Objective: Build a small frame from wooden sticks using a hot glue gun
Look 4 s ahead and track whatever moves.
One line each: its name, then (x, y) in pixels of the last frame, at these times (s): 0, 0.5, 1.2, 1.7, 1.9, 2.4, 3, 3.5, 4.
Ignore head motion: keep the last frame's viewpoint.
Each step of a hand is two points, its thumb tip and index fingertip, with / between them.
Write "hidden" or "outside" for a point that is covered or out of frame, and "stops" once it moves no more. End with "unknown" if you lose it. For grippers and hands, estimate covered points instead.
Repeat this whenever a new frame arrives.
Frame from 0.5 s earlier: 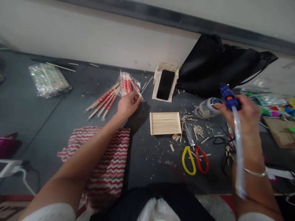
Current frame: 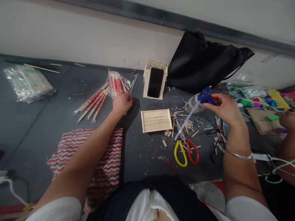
red and clear chopstick wrapper: (124, 88) (130, 83) (165, 124) (158, 126) (133, 111) (148, 108) stops
wooden chopstick: hidden (132, 81) (184, 116) (177, 120) (217, 115) (150, 151) (152, 129) (161, 110) (161, 110)
wooden chopstick: hidden (132, 82) (182, 117) (175, 120) (215, 116) (148, 152) (145, 146) stops
left hand: (129, 98)/(130, 98) (118, 102)/(119, 96) (156, 132)/(155, 133) (146, 133)/(143, 138) (112, 109)/(115, 112) (137, 111)/(137, 108) (144, 113)/(145, 113) (141, 112)/(145, 111) (141, 112)/(145, 111)
right hand: (202, 105)/(207, 99) (188, 111)/(185, 106) (173, 117)/(167, 122) (199, 107)/(192, 110) (260, 104)/(243, 121) (147, 153)/(148, 158) (154, 135)/(151, 133) (164, 109)/(163, 114) (160, 110)/(160, 114)

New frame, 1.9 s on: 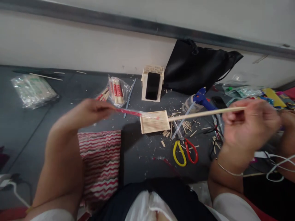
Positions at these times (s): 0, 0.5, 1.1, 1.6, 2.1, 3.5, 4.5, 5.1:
red and clear chopstick wrapper: (131, 113) (146, 110) stops
wooden chopstick: (207, 113) (148, 151) (150, 129) (159, 111) (159, 111) (163, 110) stops
wooden chopstick: (207, 114) (147, 153) (145, 147) stops
left hand: (112, 112)/(115, 115) (136, 113)/(136, 110) (142, 115)/(143, 115) (140, 114)/(143, 113) stops
right hand: (242, 101)/(231, 117) (145, 153)/(146, 158) (151, 135)/(148, 133) (161, 110)/(161, 115) (158, 111)/(158, 115) (168, 106)/(166, 109) (169, 110)/(168, 113) (168, 109)/(167, 114)

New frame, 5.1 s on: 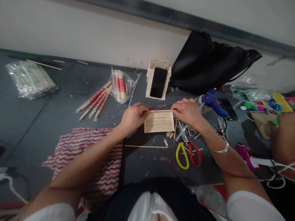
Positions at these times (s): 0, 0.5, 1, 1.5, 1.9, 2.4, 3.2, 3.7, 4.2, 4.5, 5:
scissors with yellow and red handles: (186, 146) (186, 146) (186, 146) (186, 146) (186, 147) (197, 152) (181, 145) (181, 145) (180, 142) stops
wooden chopstick: (168, 110) (167, 111) (169, 112) (169, 115) (169, 115) (167, 114) (173, 127) (174, 128) (174, 130) stops
left hand: (143, 111)/(147, 113) (162, 112)/(160, 110) (170, 117)/(164, 119) (164, 115)/(163, 119) (170, 120)/(167, 125) (168, 117)/(166, 123) (177, 131)/(174, 132) (177, 132)/(173, 134) (174, 132)/(176, 136) (173, 134)/(175, 138) (172, 133)/(172, 138)
right hand: (174, 109)/(172, 113) (171, 111)/(170, 115) (173, 116)/(173, 119) (196, 137)/(192, 134) (181, 148)/(185, 138) (194, 155)/(193, 144) (173, 146)/(175, 133) (173, 144)/(174, 134) (177, 141)/(173, 128) (180, 142)/(173, 131) (177, 142)/(175, 130)

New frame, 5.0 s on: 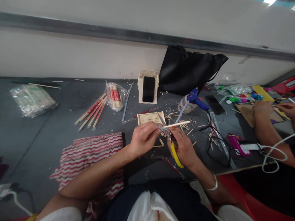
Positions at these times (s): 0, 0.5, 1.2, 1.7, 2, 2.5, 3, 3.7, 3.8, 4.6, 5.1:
scissors with yellow and red handles: (171, 139) (171, 138) (171, 139) (171, 139) (171, 138) (171, 139) (172, 141) (174, 144) (176, 146) (182, 159) (182, 159)
wooden chopstick: (163, 127) (163, 127) (163, 128) (162, 129) (163, 127) (163, 128) (164, 131) (166, 131) (161, 125) (159, 131) (159, 132)
left hand: (160, 128)/(161, 133) (161, 128)/(162, 133) (160, 128)/(161, 133) (160, 129)/(162, 133) (160, 129)/(161, 132) (160, 130)/(163, 133) (164, 133)/(166, 136) (163, 131)/(163, 135) (155, 124)/(157, 126) (158, 131)/(157, 133) (159, 132)/(158, 134)
right hand: (169, 138)/(165, 127) (171, 139)/(164, 129) (172, 139)/(165, 131) (169, 139)/(163, 128) (170, 138)/(165, 128) (170, 139)/(163, 130) (171, 140)/(165, 131) (174, 145)/(168, 137) (176, 148)/(171, 139) (169, 132)/(164, 127) (174, 134)/(165, 132)

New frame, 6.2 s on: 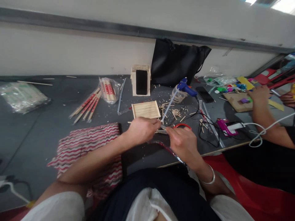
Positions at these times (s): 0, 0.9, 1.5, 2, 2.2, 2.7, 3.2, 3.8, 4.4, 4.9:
scissors with yellow and red handles: (172, 133) (173, 135) (186, 133) (163, 117) (162, 116) (160, 114) (160, 115) stops
wooden chopstick: (145, 125) (145, 114) (145, 113) (139, 107) (138, 106) (143, 109) (144, 110) stops
left hand: (150, 122)/(152, 126) (156, 109)/(156, 114) (157, 110)/(156, 113) (151, 105)/(149, 107) (148, 103)/(147, 105) (152, 108)/(151, 110) (153, 109)/(152, 112) (154, 110)/(152, 115) stops
right hand: (172, 131)/(166, 133) (178, 139)/(171, 127) (181, 137)/(181, 124) (163, 131)/(156, 124) unknown

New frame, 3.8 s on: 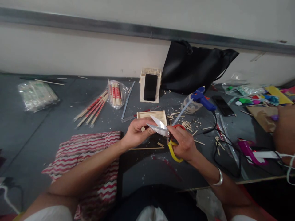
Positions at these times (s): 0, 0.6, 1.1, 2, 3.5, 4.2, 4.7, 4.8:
wooden chopstick: (149, 128) (148, 128) (148, 128) (149, 129) (148, 129) (147, 128) (142, 123) (139, 113)
left hand: (162, 130)/(159, 132) (161, 131)/(159, 132) (159, 131)/(159, 132) (161, 130)/(156, 133) (160, 131)/(158, 133) (160, 132)/(156, 130) (155, 122)/(154, 121) (148, 113)/(150, 112)
right hand: (170, 138)/(163, 126) (169, 136)/(163, 126) (169, 137)/(164, 127) (169, 136)/(163, 127) (169, 135)/(164, 127) (168, 136)/(162, 127) (171, 136)/(165, 129) (168, 143)/(161, 136)

